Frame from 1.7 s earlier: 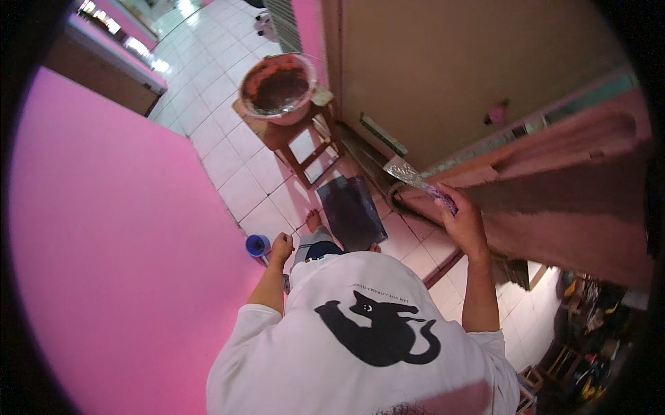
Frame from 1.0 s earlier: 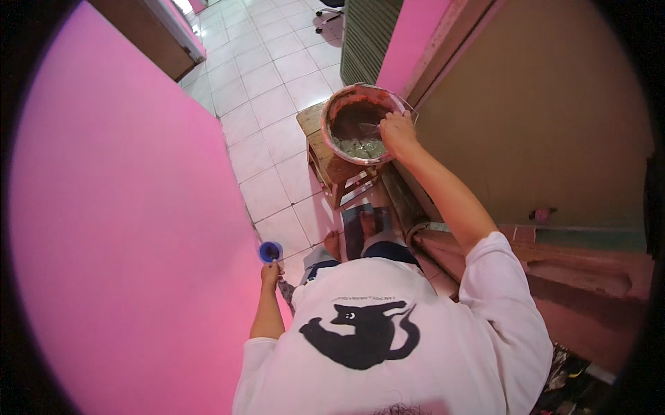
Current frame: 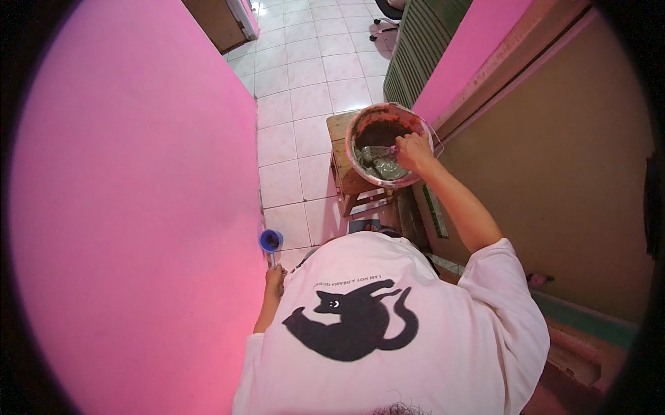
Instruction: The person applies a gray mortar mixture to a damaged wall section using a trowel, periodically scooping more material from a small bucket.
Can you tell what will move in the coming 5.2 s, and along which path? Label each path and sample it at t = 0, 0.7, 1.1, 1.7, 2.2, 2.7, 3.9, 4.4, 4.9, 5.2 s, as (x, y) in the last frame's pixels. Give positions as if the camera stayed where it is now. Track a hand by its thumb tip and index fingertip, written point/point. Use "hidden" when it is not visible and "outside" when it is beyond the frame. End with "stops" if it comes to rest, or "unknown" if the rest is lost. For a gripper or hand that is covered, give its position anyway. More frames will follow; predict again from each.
metal trowel with purple handle: (389, 150) (394, 150) (406, 154) (430, 191) (447, 298) (443, 333) (470, 325) (473, 324) (458, 318) (464, 320)
left hand: (281, 263)/(285, 269) (280, 255)/(282, 259) (283, 249)/(284, 257) (290, 230)/(288, 236) (299, 228)/(296, 232) (331, 258)/(325, 262) (313, 273)/(308, 278) (298, 279)/(294, 284) stops
right hand: (401, 150)/(401, 146) (409, 155)/(412, 152) (421, 169)/(422, 165) (436, 216)/(437, 211) (440, 313)/(445, 309) (435, 343)/(437, 344) (465, 330)/(468, 333) (471, 330)/(472, 332) (457, 322)/(458, 325) (462, 326)/(463, 328)

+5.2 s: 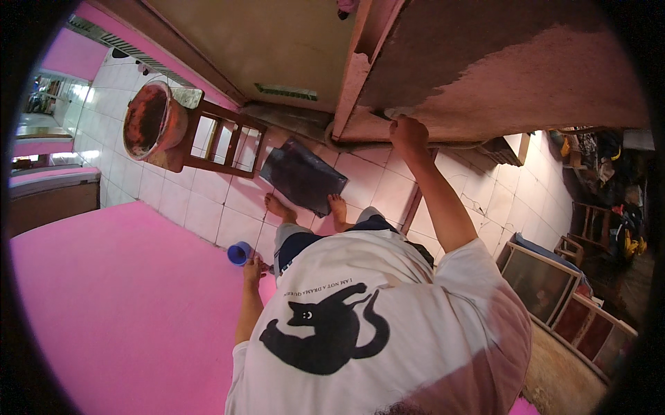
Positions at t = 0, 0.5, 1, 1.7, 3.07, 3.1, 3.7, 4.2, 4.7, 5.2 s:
metal trowel with purple handle: (389, 118) (401, 132) (410, 120) (404, 119) (385, 112) (387, 112) (392, 112) (403, 126) (413, 113) (407, 119)
left hand: (258, 254)/(262, 260) (258, 244)/(261, 250) (257, 248)/(261, 254) (258, 247)/(262, 253) (258, 245)/(261, 251) (258, 245)/(261, 251) (257, 243)/(260, 249) (260, 241)/(263, 248) (258, 241)/(262, 248) (252, 239)/(256, 244)
right hand: (394, 124)/(400, 125) (405, 137)/(411, 138) (415, 126)/(421, 127) (410, 125)/(414, 126) (388, 117)/(396, 117) (389, 118)/(397, 117) (394, 118)/(402, 119) (407, 127)/(412, 128) (419, 118)/(424, 120) (412, 123)/(418, 123)

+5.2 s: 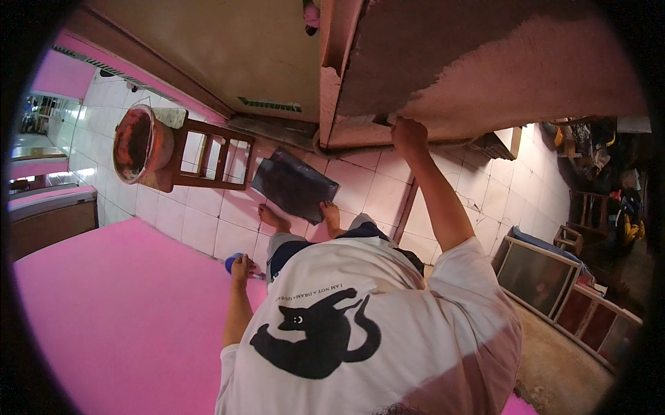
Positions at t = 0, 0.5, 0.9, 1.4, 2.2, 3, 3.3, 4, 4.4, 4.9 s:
metal trowel with purple handle: (389, 123) (382, 133) (383, 122) (357, 163) (334, 191) (367, 201) (389, 207) (393, 198) (400, 177) (383, 148)
small red mortar bucket: (142, 144) (142, 144) (142, 144) (142, 144) (138, 152) (164, 172) (247, 176) (336, 186) (348, 183) (347, 184)
left hand: (246, 253)/(250, 258) (240, 245)/(244, 252) (193, 228)/(200, 226) (148, 185)/(153, 180) (144, 175)/(148, 167) (151, 220)/(157, 205) (211, 209)/(219, 203) (305, 184)/(307, 187) (323, 177)/(325, 180) (327, 176)/(328, 179)
right hand: (394, 127)/(400, 127) (387, 137)/(392, 135) (393, 128)/(398, 127) (370, 173)/(375, 164) (344, 205)/(351, 196) (374, 214)/(378, 207) (392, 220)/(398, 213) (395, 213)/(400, 207) (401, 194)/(406, 190) (391, 156)/(395, 149)

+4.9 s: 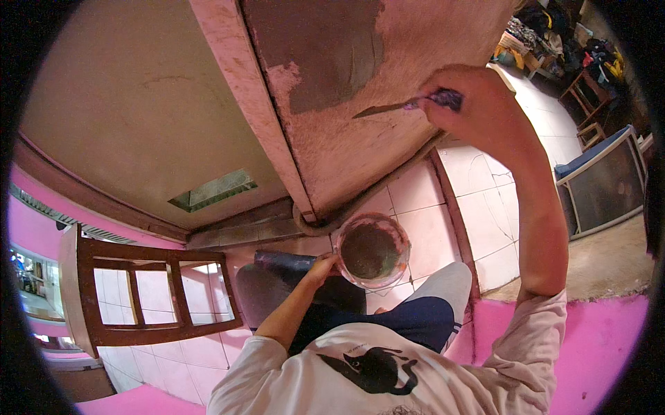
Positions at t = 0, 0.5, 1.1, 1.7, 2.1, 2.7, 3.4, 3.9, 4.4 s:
metal trowel with purple handle: (407, 105) (387, 65) (416, 59) (416, 23) (385, 42) (394, 53) (386, 242) (368, 258) (363, 256)
small red mortar bucket: (372, 250) (365, 255) (364, 253) (359, 254) stops
left hand: (338, 255)/(342, 259) (336, 255)/(339, 260) (334, 250)/(338, 256) (241, 170)/(242, 172) (228, 92)/(221, 82) (228, 87)/(227, 68) (224, 73)/(251, 63) (194, 73)/(217, 61) (215, 79)/(200, 57)
right hand: (433, 105)/(429, 93) (407, 54)/(406, 41) (438, 48)/(436, 36) (442, 7)/(438, 0) (409, 26)/(404, 19) (415, 41)/(411, 32) (399, 243)/(395, 231) (371, 246)/(366, 233) (367, 253)/(365, 246)

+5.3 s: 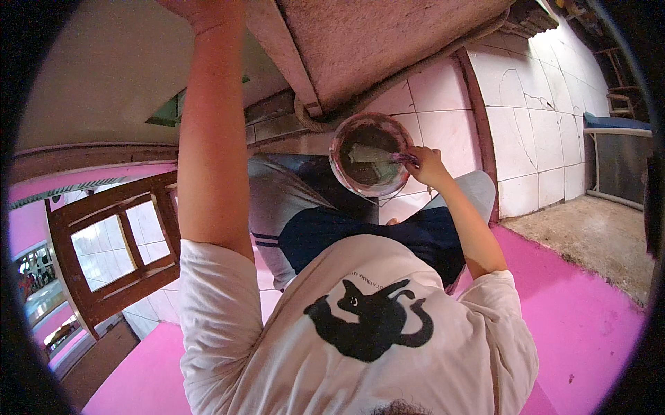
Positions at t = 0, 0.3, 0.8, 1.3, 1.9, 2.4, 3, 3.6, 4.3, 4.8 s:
metal trowel with purple handle: (387, 157) (398, 162) (440, 61) outside hidden hidden hidden hidden hidden hidden
right hand: (408, 165)/(405, 153) (414, 173)/(414, 164) (476, 91)/(476, 78) unknown

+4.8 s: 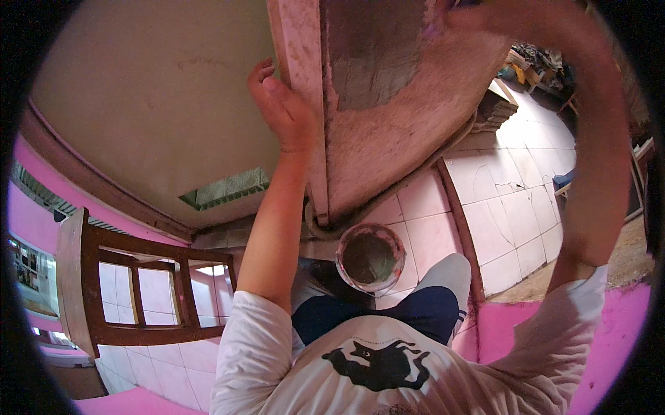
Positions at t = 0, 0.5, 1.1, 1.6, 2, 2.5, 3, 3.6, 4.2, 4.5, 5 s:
metal trowel with purple handle: (426, 34) (412, 16) (404, 18) (402, 88) (427, 29) (398, 42) (416, 84) (427, 59) (439, 30) (454, 137) (378, 261)
left hand: (272, 79)/(275, 66) (268, 81)/(272, 69) (270, 78)/(272, 67) (269, 79)/(271, 66) (269, 79)/(273, 67) (267, 80)/(272, 68) (265, 82)/(269, 69) (261, 83)/(271, 71) (255, 87)/(267, 72) (258, 84)/(264, 74) (251, 71)/(241, 56)
right hand: (458, 20)/(459, 10) (461, 13)/outside (433, 16)/(438, 5) (422, 80)/(426, 69) (472, 26)/(468, 11) (440, 37)/(438, 26) (434, 77)/(434, 65) (482, 13)/(483, 1) (460, 30)/(458, 16) (478, 134)/(475, 122) (383, 254)/(383, 253)

